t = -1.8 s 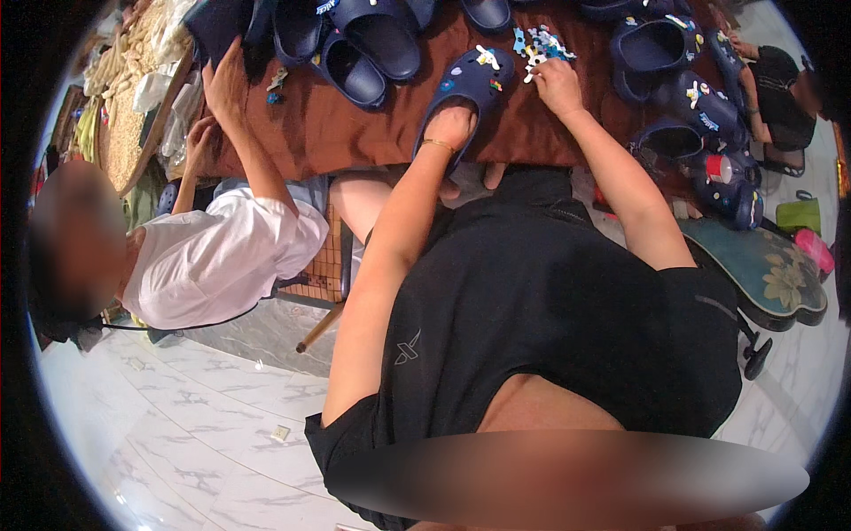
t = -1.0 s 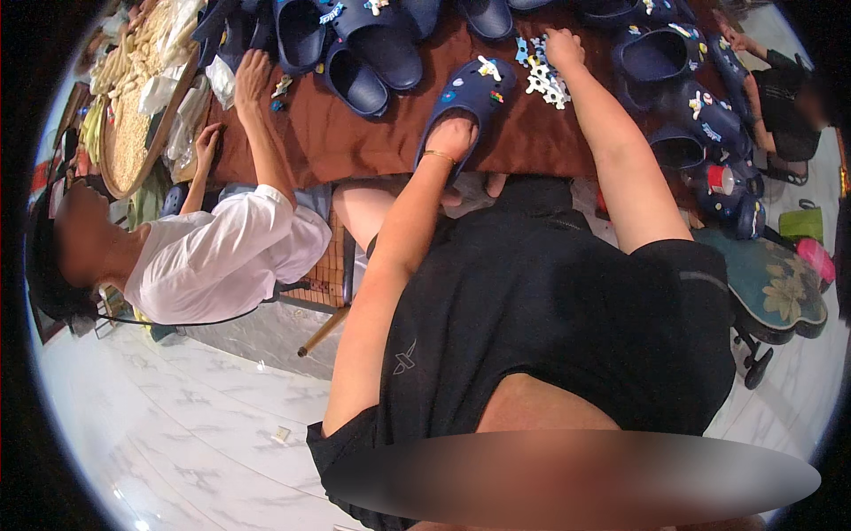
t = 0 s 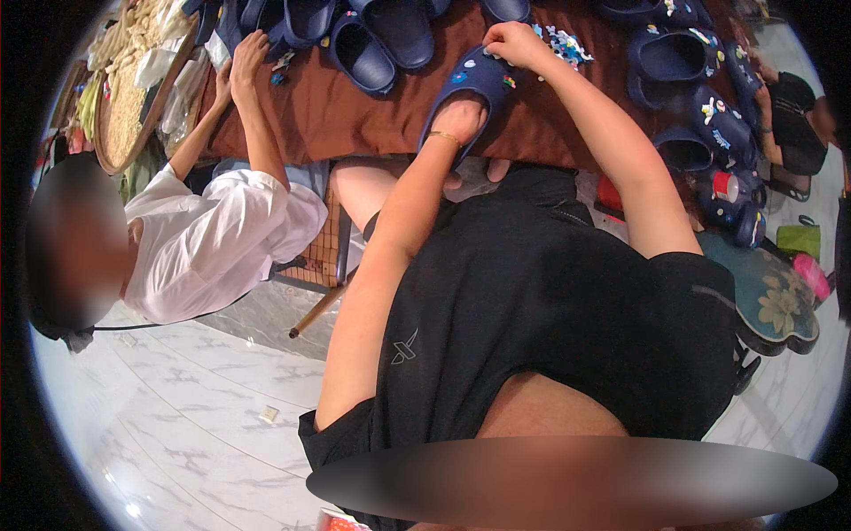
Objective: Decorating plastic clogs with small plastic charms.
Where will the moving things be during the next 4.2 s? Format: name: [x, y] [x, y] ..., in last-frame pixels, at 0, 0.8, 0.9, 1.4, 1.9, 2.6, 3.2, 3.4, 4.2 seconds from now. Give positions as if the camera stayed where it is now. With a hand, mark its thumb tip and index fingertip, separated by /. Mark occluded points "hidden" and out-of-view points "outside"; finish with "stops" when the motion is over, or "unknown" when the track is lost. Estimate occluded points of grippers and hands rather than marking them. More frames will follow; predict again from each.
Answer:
small white charm: hidden hidden hidden hidden [544, 21] [519, 58] [516, 53] [510, 55] [506, 53]
right hand: [490, 49]/[489, 43] [483, 56]/[475, 46] [485, 53]/[479, 42] [554, 23]/[558, 17] [546, 27]/[551, 18] [534, 64]/[528, 60] [529, 61]/[522, 56] [518, 70]/[516, 67] [516, 68]/[520, 58]

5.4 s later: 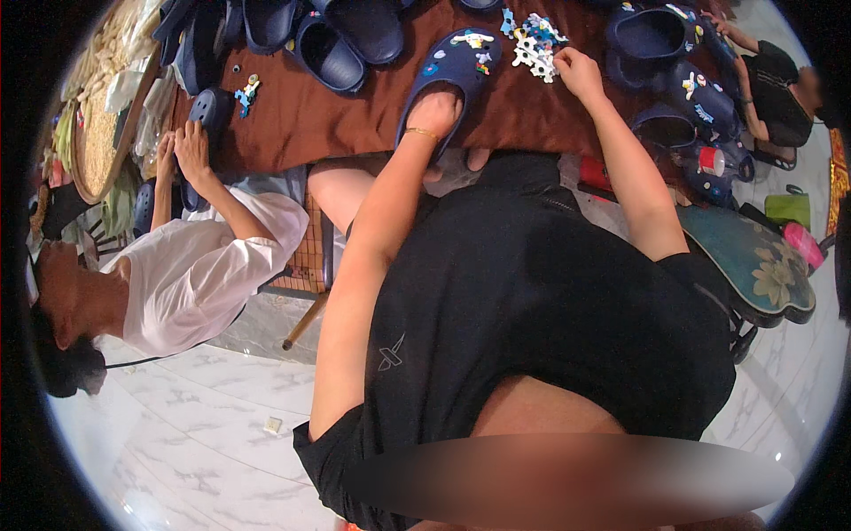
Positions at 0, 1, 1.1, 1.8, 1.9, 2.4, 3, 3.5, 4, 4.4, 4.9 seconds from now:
navy clog with colorful charms: [448, 77] [452, 78] [452, 73] [450, 78] [450, 77] [449, 77] [447, 78] [446, 77] [525, 16] hidden hidden
small pale multicolored charm: hidden [525, 26] [522, 29] [488, 73] [484, 75] [482, 75] [475, 75] [471, 71] [555, 7] hidden hidden
left hand: [462, 101]/[450, 106] [466, 101]/[453, 106] [466, 99]/[453, 104] [464, 101]/[453, 105] [464, 101]/[453, 105] [465, 101]/[456, 104] [462, 104]/[453, 109] [459, 98]/[445, 99] [478, 89]/[477, 56] [426, 100]/[426, 79] [430, 106]/[434, 86]
right hand: [557, 59]/[559, 57] [528, 25]/[530, 20] [522, 30]/[523, 24] [491, 74]/[489, 72] [490, 74]/[489, 74] [483, 78]/[505, 75] [476, 77]/[497, 64] [450, 146]/[465, 145] [501, 70]/[508, 64] outside outside

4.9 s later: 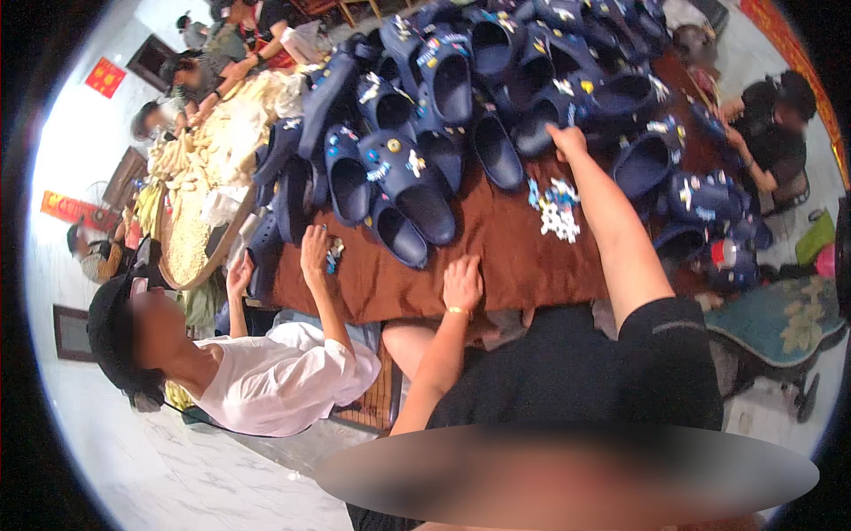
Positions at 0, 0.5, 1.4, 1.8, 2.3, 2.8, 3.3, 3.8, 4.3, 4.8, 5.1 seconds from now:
navy clog with white character charms: [551, 117] [554, 113] [483, 245] stops
left hand: [477, 275]/[478, 258] [482, 274]/[478, 259] [487, 270]/[489, 261] [493, 267]/[490, 271] stops
right hand: [547, 126]/[559, 149] [569, 126]/[570, 135] [510, 239]/[510, 222] [459, 238]/[459, 227] [472, 222]/[474, 216] [481, 212]/[510, 193] [496, 196]/[505, 194] [491, 213]/[512, 206] [502, 219]/[516, 218] [519, 223]/[518, 231] [497, 240]/[515, 232]

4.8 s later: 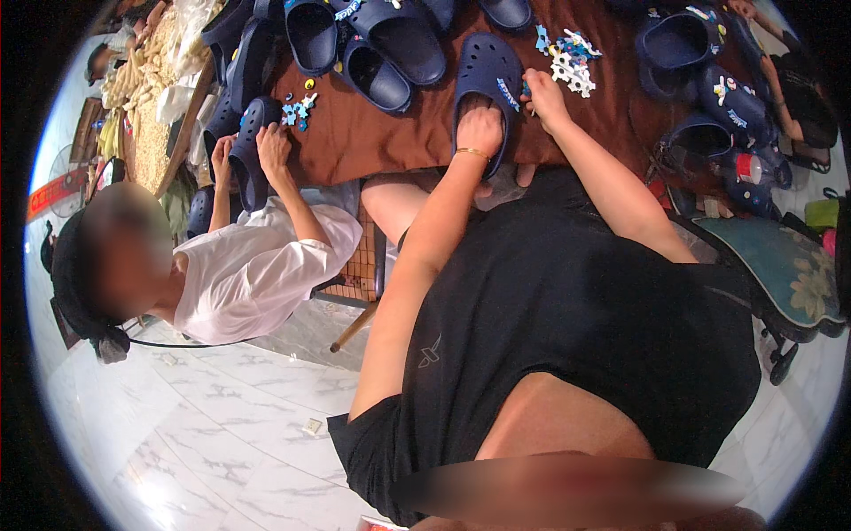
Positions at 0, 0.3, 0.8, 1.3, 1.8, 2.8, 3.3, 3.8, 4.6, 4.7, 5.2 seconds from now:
blue and white lettering charm: [507, 94] [514, 89] [541, 85] [539, 31] [527, 55] stops
white long-eared character charm: hidden hidden hidden hidden hidden [521, 52] [492, 48] stops
right hand: [529, 73]/[526, 82] [502, 88]/[523, 82] [545, 64]/[535, 66] [546, 11]/[539, 15] [577, 59]/[579, 59] [529, 58]/[533, 51] [500, 57]/[497, 45] [499, 52]/[494, 42] [540, 54]/[526, 41] [556, 60]/[545, 51] [551, 75]/[553, 66]

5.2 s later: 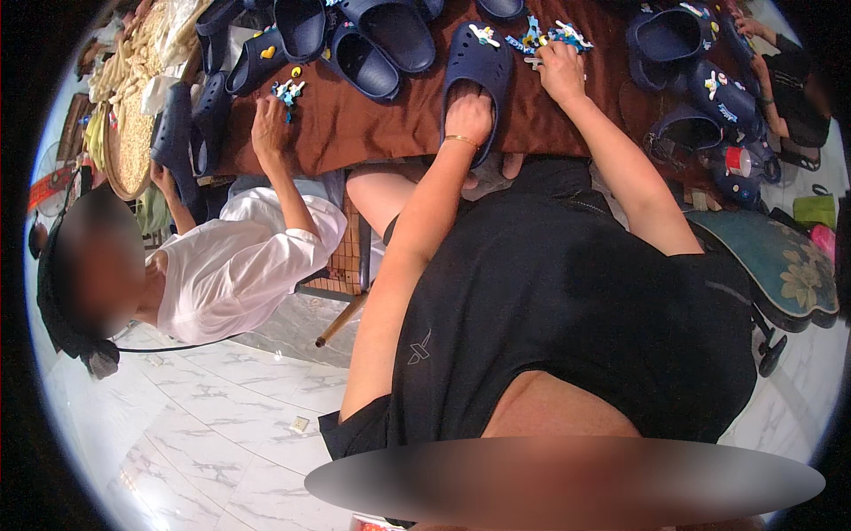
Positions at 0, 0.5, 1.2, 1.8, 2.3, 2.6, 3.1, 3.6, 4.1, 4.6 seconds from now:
white long-eared character charm: [535, 60] [506, 63] [496, 66] [502, 70] [501, 68] hidden hidden hidden [502, 69] [501, 69]
white long-eared character charm: hidden hidden hidden hidden [556, 43] [465, 46] [450, 64] stops
right hand: [541, 65]/[543, 56] [511, 73]/[511, 63] [510, 83]/[504, 68] [532, 62]/[522, 51] [554, 47]/[554, 39] [475, 49]/[474, 42] [471, 58]/[458, 57] [476, 71]/[456, 64] [539, 56]/[539, 48] [490, 38]/[487, 33]

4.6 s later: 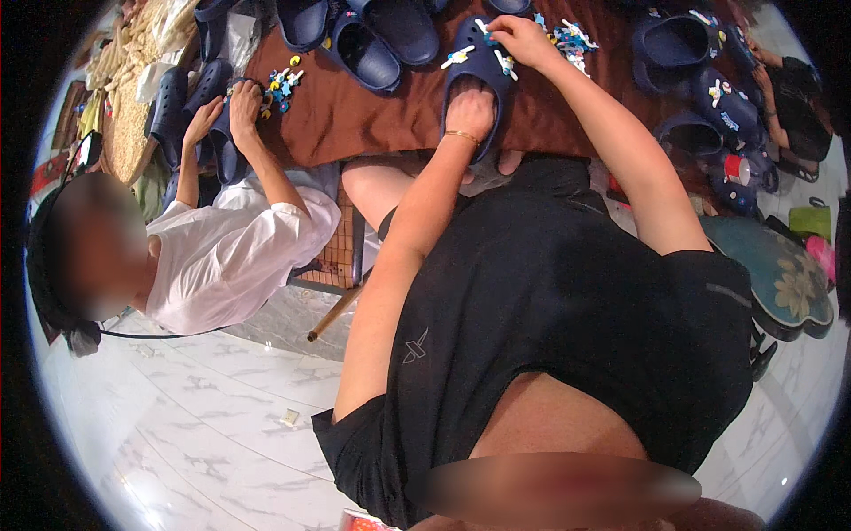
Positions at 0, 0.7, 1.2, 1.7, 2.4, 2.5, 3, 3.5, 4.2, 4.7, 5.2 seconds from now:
small blue charm: [488, 35] [478, 36] stops
right hand: [496, 32]/[493, 28] [475, 32]/[475, 30] [558, 47]/[560, 44] [572, 65]/[569, 59] [558, 55]/[567, 54] [559, 54]/[568, 52] [520, 75]/[519, 75] [508, 72]/[512, 68] [512, 74]/[515, 73] [513, 79]/[508, 75] [504, 77]/[505, 73]

